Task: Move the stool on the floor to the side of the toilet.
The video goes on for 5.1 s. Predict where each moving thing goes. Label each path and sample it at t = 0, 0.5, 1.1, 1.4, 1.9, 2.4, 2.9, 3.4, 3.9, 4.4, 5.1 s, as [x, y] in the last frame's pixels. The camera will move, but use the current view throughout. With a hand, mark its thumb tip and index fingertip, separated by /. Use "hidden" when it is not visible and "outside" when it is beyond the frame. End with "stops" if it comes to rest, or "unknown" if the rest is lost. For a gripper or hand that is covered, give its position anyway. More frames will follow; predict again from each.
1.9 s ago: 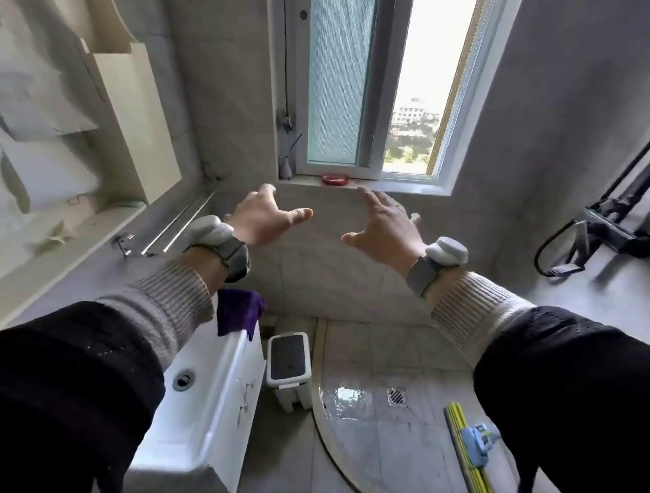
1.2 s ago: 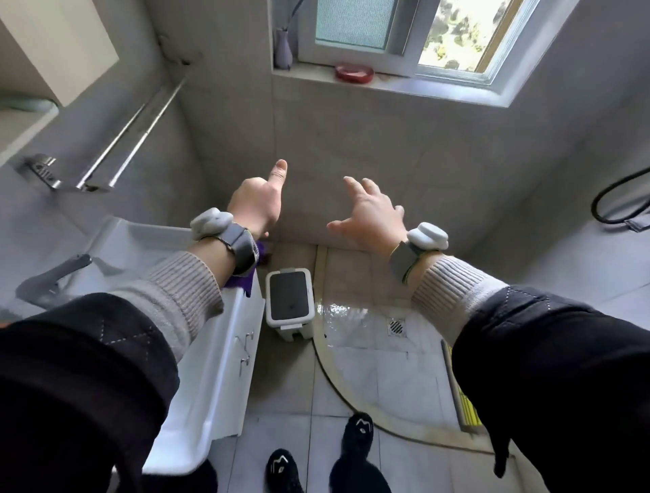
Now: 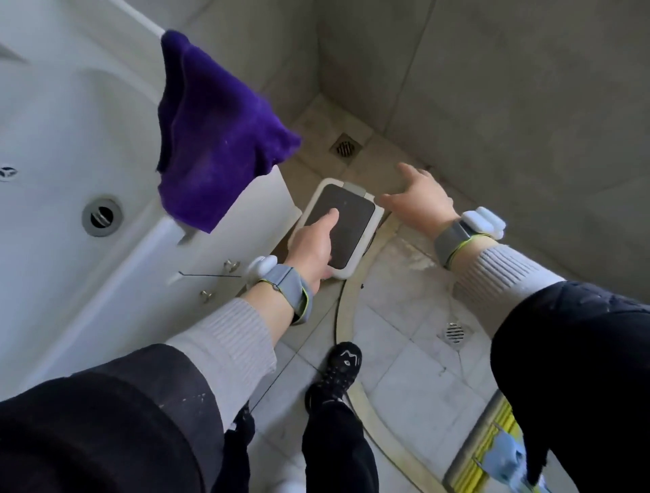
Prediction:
white stool-like bin with dark gray top: [339, 226] [339, 226] [333, 230] [339, 229] [362, 244] [395, 314] [419, 434] outside outside outside outside
left hand: [335, 211]/[331, 227] [322, 226]/[303, 244] [326, 237]/[305, 255] [318, 248]/[302, 254] [334, 255]/[317, 259] [362, 314]/[351, 303] [384, 416]/[373, 387] outside/[383, 463] outside outside outside
right hand: [378, 196]/[398, 164] [346, 203]/[354, 180] [329, 207]/[347, 189] [339, 205]/[358, 185] [374, 217]/[400, 207] [422, 297]/[453, 297] [454, 430]/[482, 441] outside outside outside outside

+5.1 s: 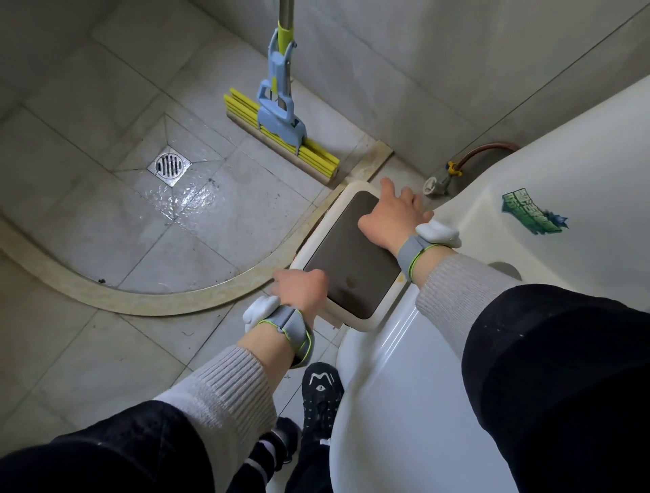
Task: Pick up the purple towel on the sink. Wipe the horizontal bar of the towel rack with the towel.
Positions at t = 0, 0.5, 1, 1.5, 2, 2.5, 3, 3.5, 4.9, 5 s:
white stool-like bin with dark gray top: [353, 256] [345, 280] [345, 280] [345, 280] hidden hidden hidden hidden hidden hidden
left hand: [320, 280]/[298, 281] [244, 203]/[231, 187] outside unknown
right hand: [372, 224]/[381, 190] [279, 160]/[282, 136] outside unknown

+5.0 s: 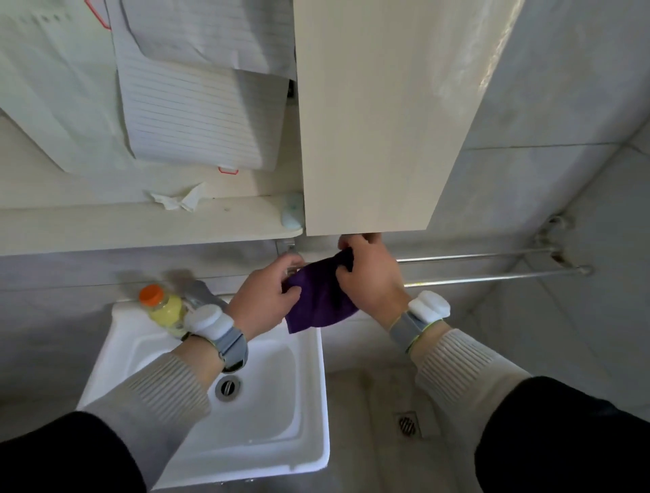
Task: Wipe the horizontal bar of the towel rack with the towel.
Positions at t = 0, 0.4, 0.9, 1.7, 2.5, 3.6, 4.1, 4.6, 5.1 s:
purple towel: [320, 295] [319, 293] [323, 293] [340, 293] [413, 289] [552, 265] [544, 271] [425, 274] [347, 301]
left hand: [297, 286]/[305, 266] [317, 301]/[310, 288] [307, 302]/[303, 304] [322, 301]/[320, 304] [417, 286]/[399, 286] [537, 271]/[528, 274] [522, 274]/[522, 272] [401, 275]/[398, 268] [335, 287]/[333, 286]
right hand: [344, 268]/[343, 249] [334, 287]/[334, 281] [336, 296]/[336, 292] [353, 295]/[354, 292] [424, 289]/[423, 286] [569, 281]/[558, 286] [554, 283]/[556, 285] [430, 265]/[427, 260] [335, 278]/[339, 278]

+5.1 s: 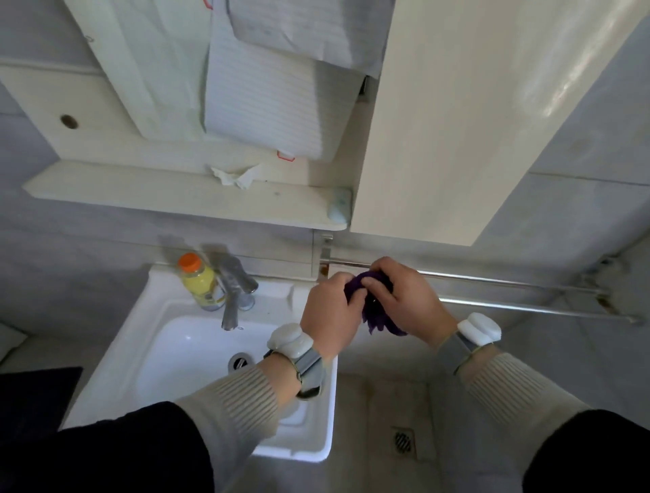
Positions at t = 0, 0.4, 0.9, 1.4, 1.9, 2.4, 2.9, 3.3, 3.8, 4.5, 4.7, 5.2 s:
purple towel: [373, 302] [348, 274] [331, 280] [328, 273] [326, 274] [364, 270] [347, 281] [336, 267] [335, 259] [402, 274] [421, 276] [488, 283]
left hand: [363, 286]/[361, 285] [325, 290]/[326, 292] [308, 286]/[309, 295] [303, 285]/[304, 296] [305, 282]/[306, 293] [315, 280]/[312, 292] [319, 286]/[312, 295] [324, 287]/[319, 296] [333, 274]/[328, 283] [395, 267]/[396, 267] [412, 269]/[414, 270] [480, 275]/[479, 269]
right hand: [365, 277]/[368, 278] [359, 249]/[353, 254] [312, 267]/[333, 269] [339, 257]/[343, 259] [316, 262]/[332, 260] [368, 232]/[369, 252] [344, 266]/[331, 247] [333, 270]/[337, 263] [340, 263]/[338, 262] [405, 275]/[399, 273] [424, 276]/[421, 273] [491, 281]/[491, 281]

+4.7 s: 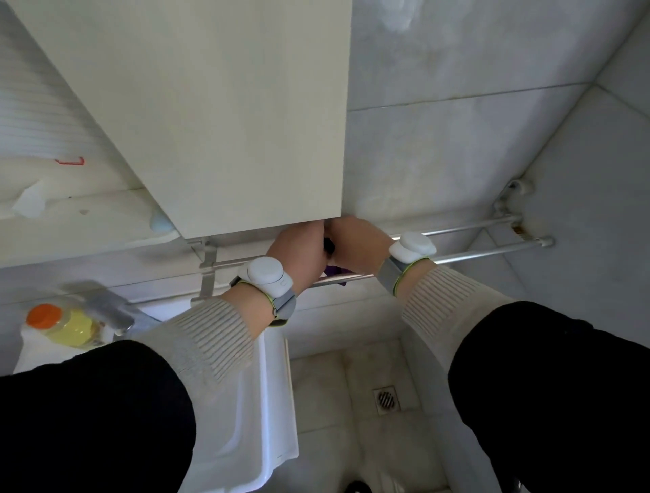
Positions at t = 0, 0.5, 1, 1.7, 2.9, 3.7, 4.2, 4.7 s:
purple towel: [330, 254] [404, 243] [449, 239] [514, 234] [533, 226] [528, 218] [508, 228] [474, 185]
left hand: [317, 249]/[320, 250] [393, 236]/[390, 230] [421, 221]/[422, 227] [495, 228]/[487, 229] [531, 219]/[514, 208] [528, 225]/[511, 199] [495, 223]/[489, 228] [472, 180]/[459, 159]
right hand: [333, 253]/[330, 250] [407, 239]/[406, 240] [436, 244]/[437, 218] [542, 261]/[543, 253] [531, 268]/[545, 256] [542, 265]/[540, 259] [545, 250]/[541, 245] [473, 195]/[483, 171]

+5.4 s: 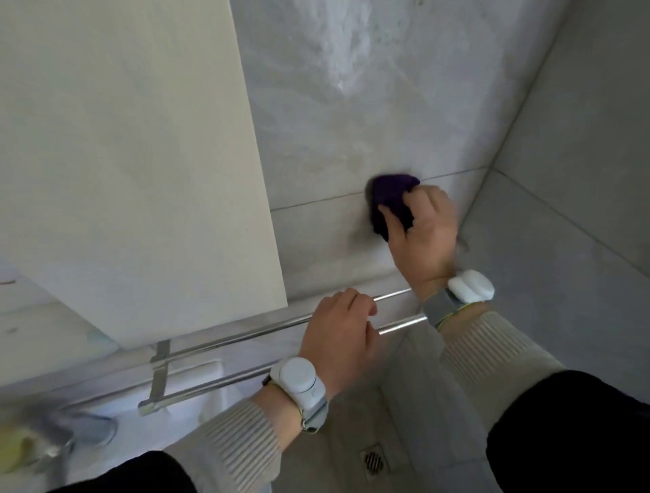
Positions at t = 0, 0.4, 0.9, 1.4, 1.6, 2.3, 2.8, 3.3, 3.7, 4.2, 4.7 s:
purple towel: [391, 201] [339, 281] [327, 187] [354, 285] [401, 272] [271, 320] [395, 277] [403, 274] [369, 333] [323, 422] [206, 440]
left hand: [365, 325]/[371, 316] [353, 342]/[353, 341] [344, 333]/[345, 332] [332, 347]/[329, 355] [328, 353]/[323, 364] [300, 402]/[298, 413] [330, 406]/[326, 415] [333, 393]/[334, 370] [330, 352]/[314, 303] [306, 419]/[293, 404] [120, 445]/[152, 417]
right hand: [391, 206]/[406, 209] [345, 296]/[359, 287] [330, 184]/[339, 170] [366, 294]/[372, 296] [411, 271]/[415, 272] [276, 312]/[283, 313] [398, 276]/[403, 273] [407, 277]/[417, 251] [373, 328]/[365, 303] [343, 376]/[326, 354] [241, 387]/[231, 389]

